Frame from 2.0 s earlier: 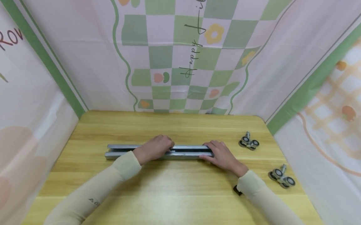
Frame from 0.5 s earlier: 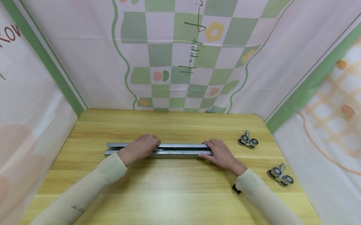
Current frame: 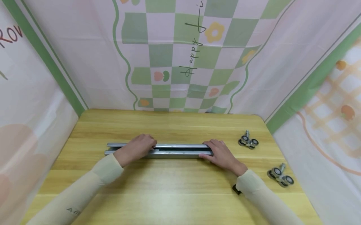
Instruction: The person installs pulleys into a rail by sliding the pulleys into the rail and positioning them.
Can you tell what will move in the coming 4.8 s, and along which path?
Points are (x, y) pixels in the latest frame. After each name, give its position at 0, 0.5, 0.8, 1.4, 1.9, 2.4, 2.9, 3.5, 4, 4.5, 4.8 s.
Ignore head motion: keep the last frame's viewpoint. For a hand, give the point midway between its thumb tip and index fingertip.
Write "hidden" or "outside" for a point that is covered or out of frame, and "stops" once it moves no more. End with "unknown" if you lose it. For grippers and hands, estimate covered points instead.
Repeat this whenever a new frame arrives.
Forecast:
metal four-wheel pulley with bolt: (152, 148) (147, 148) (145, 149) (141, 148) (137, 148) (133, 149) (128, 148) (122, 148) (119, 148) stops
left hand: (158, 148) (151, 148) (149, 148) (146, 148) (142, 148) (137, 148) (135, 148) (128, 148) (126, 148) stops

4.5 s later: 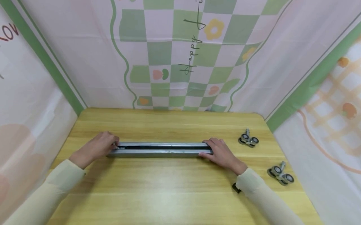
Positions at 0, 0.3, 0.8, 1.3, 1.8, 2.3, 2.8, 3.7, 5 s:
right hand: (208, 149) (208, 149) (209, 149) (208, 149) (209, 148) (221, 145) (242, 141) (281, 152) (284, 161)

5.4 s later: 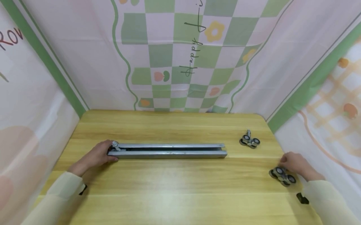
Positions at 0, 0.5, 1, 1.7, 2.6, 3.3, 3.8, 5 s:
metal four-wheel pulley with bolt: (283, 176) (283, 176) (282, 176) (282, 178) (282, 181) (278, 182) stops
right hand: (288, 164) (289, 163) (290, 164) (291, 164) (292, 168) (290, 176) (289, 176) (285, 181)

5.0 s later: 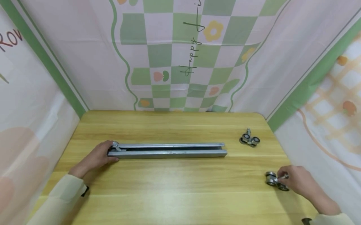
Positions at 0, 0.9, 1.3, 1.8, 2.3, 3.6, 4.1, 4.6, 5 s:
metal four-wheel pulley with bolt: (278, 181) (278, 181) (278, 180) (271, 175) (260, 166) (235, 151) stops
right hand: (285, 180) (286, 179) (286, 178) (280, 173) (269, 164) (243, 148) (239, 148) stops

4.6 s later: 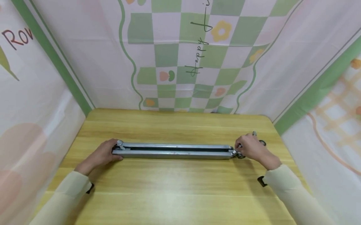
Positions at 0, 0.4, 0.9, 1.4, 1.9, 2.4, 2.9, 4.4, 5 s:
metal four-wheel pulley with bolt: (236, 153) (237, 153) (237, 153) (233, 152) (230, 151) (228, 151) (223, 150) (207, 149) (201, 149)
right hand: (243, 149) (243, 150) (243, 150) (239, 150) (235, 150) (233, 150) (228, 149) (214, 149) (208, 149)

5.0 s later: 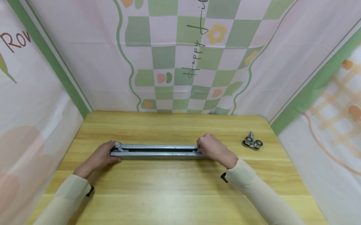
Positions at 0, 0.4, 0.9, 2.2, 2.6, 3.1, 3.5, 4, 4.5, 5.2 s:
metal four-wheel pulley with bolt: (199, 149) (195, 150) (189, 150) (172, 150) (169, 150) (166, 150) (166, 150) (169, 149) stops
right hand: (206, 149) (202, 150) (198, 149) (182, 148) (178, 148) (176, 148) (173, 150) (183, 139) (215, 125) (251, 127)

